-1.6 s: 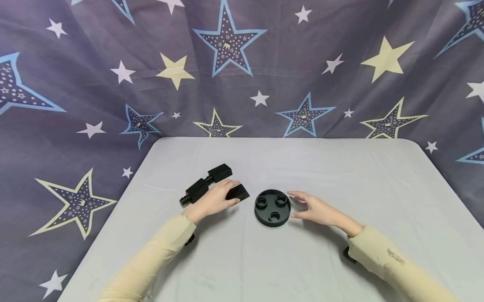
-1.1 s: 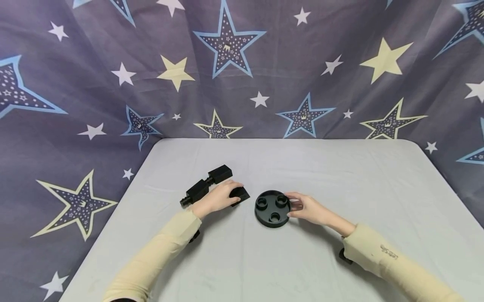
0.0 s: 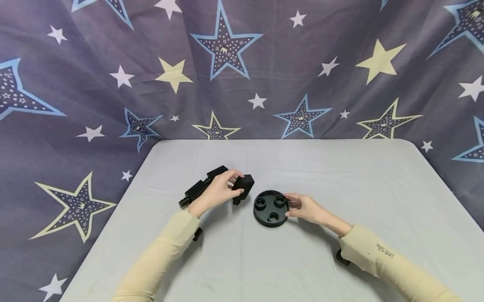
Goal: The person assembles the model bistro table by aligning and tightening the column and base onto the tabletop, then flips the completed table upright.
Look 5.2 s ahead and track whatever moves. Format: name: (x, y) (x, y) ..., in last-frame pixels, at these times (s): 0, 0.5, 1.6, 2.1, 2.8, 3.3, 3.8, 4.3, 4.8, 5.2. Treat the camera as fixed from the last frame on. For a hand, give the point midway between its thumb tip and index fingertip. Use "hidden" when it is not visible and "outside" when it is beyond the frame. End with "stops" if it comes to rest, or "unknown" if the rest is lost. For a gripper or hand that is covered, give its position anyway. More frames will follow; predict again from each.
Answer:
black square leg with threaded tip: (242, 187) (252, 185) (258, 192) (259, 194) (262, 193) (263, 193) (262, 195) (257, 196) stops
left hand: (239, 183) (246, 182) (251, 190) (253, 193) (258, 192) (262, 190) (260, 195) (253, 199) (250, 198) (246, 192)

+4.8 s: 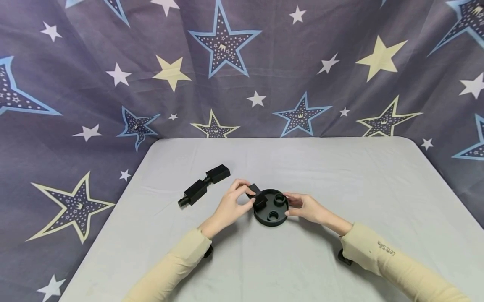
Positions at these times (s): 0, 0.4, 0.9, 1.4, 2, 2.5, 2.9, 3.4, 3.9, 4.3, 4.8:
left hand: (249, 197) (245, 191) (255, 187) (262, 189) (263, 191) (268, 194) (264, 197) (255, 198) (255, 198) (249, 192) (254, 193)

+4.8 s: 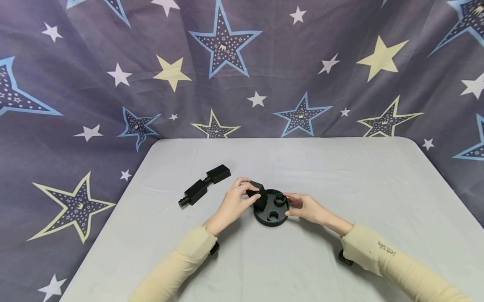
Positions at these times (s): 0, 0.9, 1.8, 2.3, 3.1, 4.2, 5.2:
black square leg with threaded tip: (196, 191) (196, 191) (197, 191) (198, 191) (199, 193) (226, 199) (260, 207)
left hand: (254, 193) (238, 189) (198, 184) (197, 185) (200, 186) (218, 195) (252, 205)

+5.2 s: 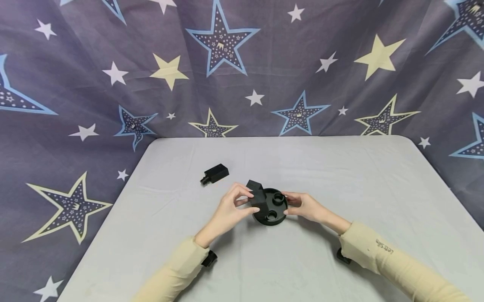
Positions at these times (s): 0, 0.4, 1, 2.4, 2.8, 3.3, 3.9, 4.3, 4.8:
black square leg with threaded tip: (259, 206) (266, 205) (270, 206) (270, 208) (273, 206) (272, 204) (274, 203) stops
left hand: (250, 204) (258, 204) (262, 205) (266, 207) (269, 205) (267, 200) (274, 204) stops
right hand: (277, 201) (277, 201) (277, 201) (277, 201) (277, 201) (277, 200) (278, 201) (278, 200) (279, 190)

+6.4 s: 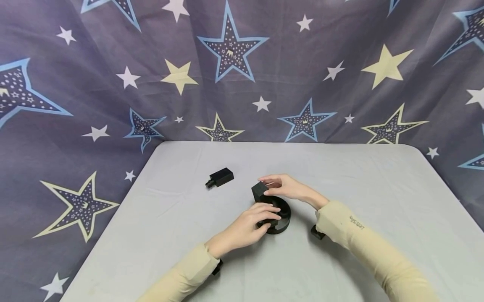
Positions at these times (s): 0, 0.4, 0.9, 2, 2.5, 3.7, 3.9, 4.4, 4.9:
black square leg with threaded tip: (260, 192) (265, 193) (272, 196) (277, 200) stops
black square leg with threaded tip: (269, 218) (264, 218) (257, 214) (254, 208) (256, 209) (260, 213) (259, 215) (256, 213) (254, 209)
left hand: (270, 221) (261, 222) (253, 219) (252, 207) (254, 200) (259, 209) (263, 213) (257, 216) (247, 211)
right hand: (257, 185) (261, 185) (267, 187) (272, 191) (275, 193) stops

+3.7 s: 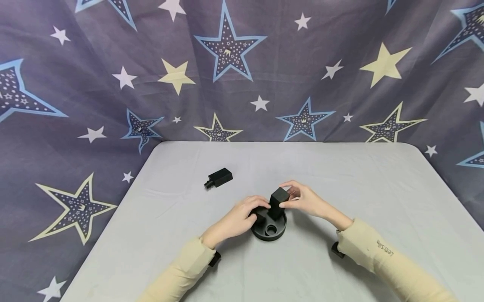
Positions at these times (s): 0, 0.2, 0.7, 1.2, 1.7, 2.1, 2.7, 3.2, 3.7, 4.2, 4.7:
black square leg with threaded tip: (259, 214) (259, 215) (256, 214) (253, 210) (253, 209) (252, 207) (252, 205) (253, 197) stops
left hand: (258, 209) (262, 213) (256, 216) (247, 212) (245, 205) (251, 206) (250, 201) (237, 183) (221, 169) stops

